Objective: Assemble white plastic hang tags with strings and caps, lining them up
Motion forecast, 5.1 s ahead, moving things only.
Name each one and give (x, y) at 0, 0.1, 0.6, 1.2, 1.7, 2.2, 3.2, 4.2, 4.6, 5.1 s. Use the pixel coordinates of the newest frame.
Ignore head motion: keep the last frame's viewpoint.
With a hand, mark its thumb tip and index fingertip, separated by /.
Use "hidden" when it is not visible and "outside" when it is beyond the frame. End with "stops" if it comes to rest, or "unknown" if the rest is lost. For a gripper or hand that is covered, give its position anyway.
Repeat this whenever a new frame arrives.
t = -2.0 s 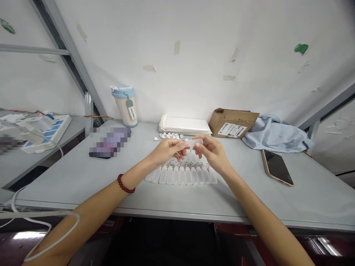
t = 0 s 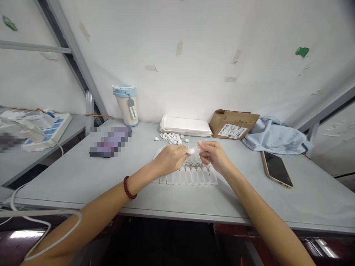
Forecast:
white plastic tag with string: (196, 151) (200, 150) (209, 138) stops
white plastic tag with string: hidden hidden (209, 158) (209, 158) (209, 158) (210, 156) (196, 150) (196, 149) (194, 146) (196, 145)
small white cap: (190, 151) (194, 151) (205, 137) stops
small white cap: hidden hidden hidden hidden (169, 140) (175, 143) (186, 145) stops
left hand: (190, 154)/(183, 161) (187, 150)/(183, 157) (156, 141)/(161, 140) (155, 142)/(161, 140) (167, 143)/(173, 140) (178, 147)/(178, 144) (189, 145)/(188, 142) (187, 145)/(187, 143) (188, 142)/(187, 149) (192, 145)/(191, 148)
right hand: (198, 141)/(204, 154) (199, 138)/(204, 151) (210, 137)/(209, 138) (213, 141)/(214, 143) (209, 155)/(216, 159) (210, 155)/(218, 160) (191, 151)/(194, 150) (192, 151)/(193, 148) (196, 149)/(195, 146) (197, 146)/(197, 146)

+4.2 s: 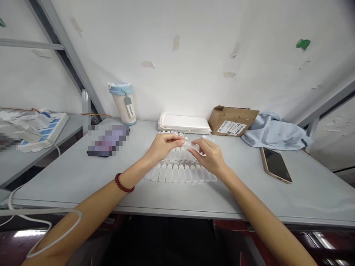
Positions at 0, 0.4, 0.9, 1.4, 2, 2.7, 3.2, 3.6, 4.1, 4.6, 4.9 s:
white plastic tag with string: (194, 146) (192, 143) (194, 143) (194, 144) (193, 145) (193, 144) (193, 147) (193, 144) (208, 140) (210, 138) (210, 138)
small white cap: (184, 140) (185, 140) (186, 140) (186, 141) (185, 142) (185, 141) (188, 146) (188, 143) (203, 140) (205, 137) (205, 137)
left hand: (186, 142)/(185, 140) (186, 139)/(185, 146) (190, 142)/(189, 145) (190, 145)/(190, 146) (189, 141)/(185, 152) (190, 140)/(185, 154) (192, 147)/(189, 153) (186, 143)/(186, 147) (164, 135)/(166, 135) (171, 141)/(174, 143) (177, 138)/(182, 140)
right hand: (190, 148)/(191, 146) (194, 146)/(193, 144) (195, 144)/(195, 143) (194, 145)/(194, 144) (193, 147)/(191, 144) (193, 147)/(190, 143) (195, 143)/(193, 149) (196, 139)/(199, 149) (210, 141)/(208, 140) (211, 140)/(210, 135) (212, 140)/(213, 135)

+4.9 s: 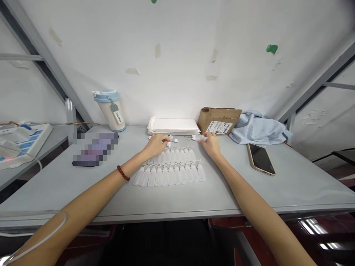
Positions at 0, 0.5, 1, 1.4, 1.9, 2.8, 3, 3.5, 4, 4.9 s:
white plastic tag with string: (192, 155) (192, 155) (194, 154) (194, 147) (184, 147) (184, 149) (183, 149) (183, 149) (183, 148) (183, 144)
small white cap: hidden (177, 138) (175, 140) (168, 143) (174, 143) (174, 147) (174, 147) (174, 146) (174, 146) (175, 143)
left hand: (166, 142)/(172, 143) (175, 141)/(178, 142) (176, 142)/(176, 140) (169, 144)/(167, 141) (176, 146)/(178, 146) (176, 149)/(176, 146) (176, 147)/(177, 145) (176, 146)/(175, 144) (175, 142)/(174, 144) (172, 139)/(172, 146)
right hand: (201, 140)/(202, 135) (194, 153)/(199, 155) (193, 154)/(200, 156) (189, 146)/(196, 150) (181, 149)/(187, 146) (178, 151)/(183, 149) (178, 151)/(183, 148) (178, 152)/(182, 149) (178, 150)/(182, 148) (181, 147)/(185, 144)

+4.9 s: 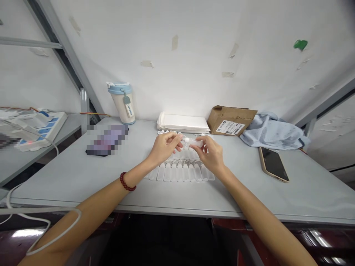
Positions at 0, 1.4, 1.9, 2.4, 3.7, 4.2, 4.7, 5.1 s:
white plastic tag with string: (194, 142) (191, 147) (193, 145) (192, 145) (208, 140) stops
small white cap: (186, 140) (185, 145) (185, 144) (187, 145) (203, 139) (203, 140) (203, 140) hidden
left hand: (184, 135)/(183, 143) (189, 146)/(186, 153) (189, 141)/(182, 156) (190, 145)/(183, 157) (177, 144)/(180, 145) (180, 146)/(181, 146) (179, 143)/(180, 147) (178, 142)/(181, 144)
right hand: (192, 145)/(196, 142) (191, 146)/(194, 149) (190, 147)/(193, 145) (194, 140)/(195, 147) (209, 141)/(209, 139) (197, 153)/(196, 155) (197, 153)/(196, 158) (199, 146)/(196, 148)

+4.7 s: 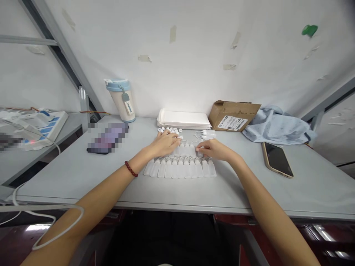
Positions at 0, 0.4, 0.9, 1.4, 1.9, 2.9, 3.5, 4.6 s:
white plastic tag with string: (199, 151) (201, 144) (201, 141) (200, 145) (195, 145) (194, 143) stops
small white cap: hidden hidden (177, 136) (174, 135) (181, 136) (183, 139) (184, 140) (186, 140)
left hand: (180, 140)/(181, 144) (179, 139)/(181, 141) (174, 139)/(179, 138) (176, 138)/(176, 138) (183, 137)/(185, 137) (186, 140)/(187, 142) (187, 135)/(184, 146) (189, 142)/(187, 146)
right hand: (198, 150)/(197, 155) (200, 142)/(197, 144) (199, 140)/(196, 141) (197, 144)/(194, 145) (194, 148)/(189, 150) (194, 141)/(193, 142) (196, 138)/(197, 140) (197, 135)/(198, 140)

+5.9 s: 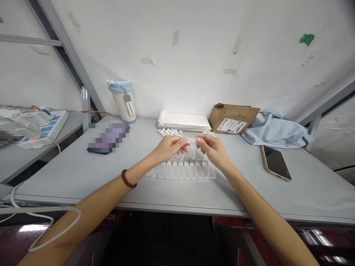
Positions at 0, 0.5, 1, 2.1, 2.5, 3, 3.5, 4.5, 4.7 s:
white plastic tag with string: (192, 142) (192, 143) (192, 144) (209, 142) stops
small white cap: (186, 141) (186, 143) (186, 143) (203, 141) stops
left hand: (191, 139)/(189, 151) (190, 141)/(182, 153) (187, 144)/(179, 152) (171, 143)/(176, 144) (171, 144)/(176, 143) (170, 145)/(174, 143) (170, 145)/(173, 145) (175, 142)/(173, 142) (176, 140)/(174, 138)
right hand: (197, 138)/(193, 140) (196, 139)/(193, 144) (195, 138)/(195, 147) (211, 144)/(209, 141) (213, 144)/(211, 141) (212, 143)/(210, 139) (195, 150)/(195, 151) (195, 149)/(197, 151) (193, 150)/(198, 155)

